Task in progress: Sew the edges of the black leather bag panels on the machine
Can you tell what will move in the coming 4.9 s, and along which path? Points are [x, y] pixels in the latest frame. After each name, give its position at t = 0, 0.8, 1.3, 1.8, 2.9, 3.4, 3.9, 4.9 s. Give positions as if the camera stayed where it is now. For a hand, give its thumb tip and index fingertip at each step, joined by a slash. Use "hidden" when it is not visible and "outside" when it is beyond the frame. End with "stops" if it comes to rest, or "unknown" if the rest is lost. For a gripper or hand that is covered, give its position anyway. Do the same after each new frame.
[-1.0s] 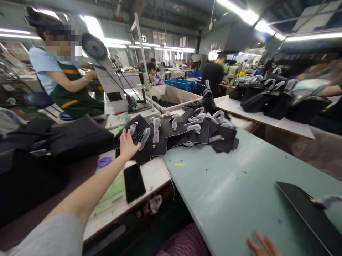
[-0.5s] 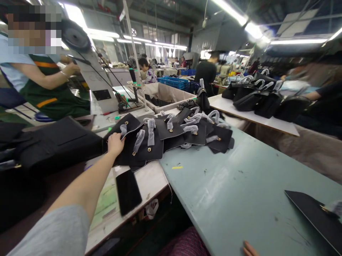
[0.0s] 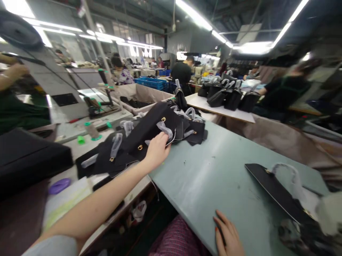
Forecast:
black leather panel with wrapped handle: [159, 124] [233, 229] outside outside hidden hidden outside outside
black leather panel with wrapped handle: [140, 148] [184, 157] stops
left hand: [169, 144]/[169, 143] [237, 248]/[243, 247] unknown
right hand: [216, 229]/[212, 219] outside/[273, 236] outside outside unknown

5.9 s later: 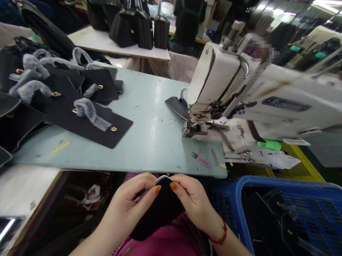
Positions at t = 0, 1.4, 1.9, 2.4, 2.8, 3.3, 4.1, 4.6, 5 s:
black leather panel with wrapped handle: [159, 208] [135, 174] [157, 159] [163, 130] [175, 109] [178, 124] [176, 120] [173, 117] [172, 118]
right hand: [171, 184]/[161, 186] [190, 165]/[188, 157] [173, 176]/[173, 188] [176, 153]/[177, 168] [185, 132]/[184, 143] [187, 129]/[185, 141] [186, 130]/[181, 142] [185, 129]/[178, 136] [184, 128]/[176, 135]

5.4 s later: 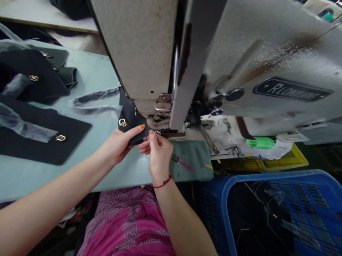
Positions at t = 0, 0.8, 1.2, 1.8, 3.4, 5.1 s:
black leather panel with wrapped handle: [130, 115] [111, 137] [113, 137] [113, 137] [107, 141] [89, 139]
black leather panel with wrapped handle: [142, 96] [142, 96] [142, 96] [142, 89] hidden hidden
pink thread snips: [182, 163] [180, 162] [180, 161] [171, 158] [189, 154] [189, 154]
left hand: [145, 129]/[143, 130] [154, 142]/[157, 138] [128, 164]/[145, 157] [152, 101]/[153, 102] unknown
right hand: [152, 131]/[144, 141] [161, 135]/[161, 150] [181, 163]/[182, 160] [167, 159]/[168, 156] [155, 150]/[159, 162] [157, 140]/[165, 153]

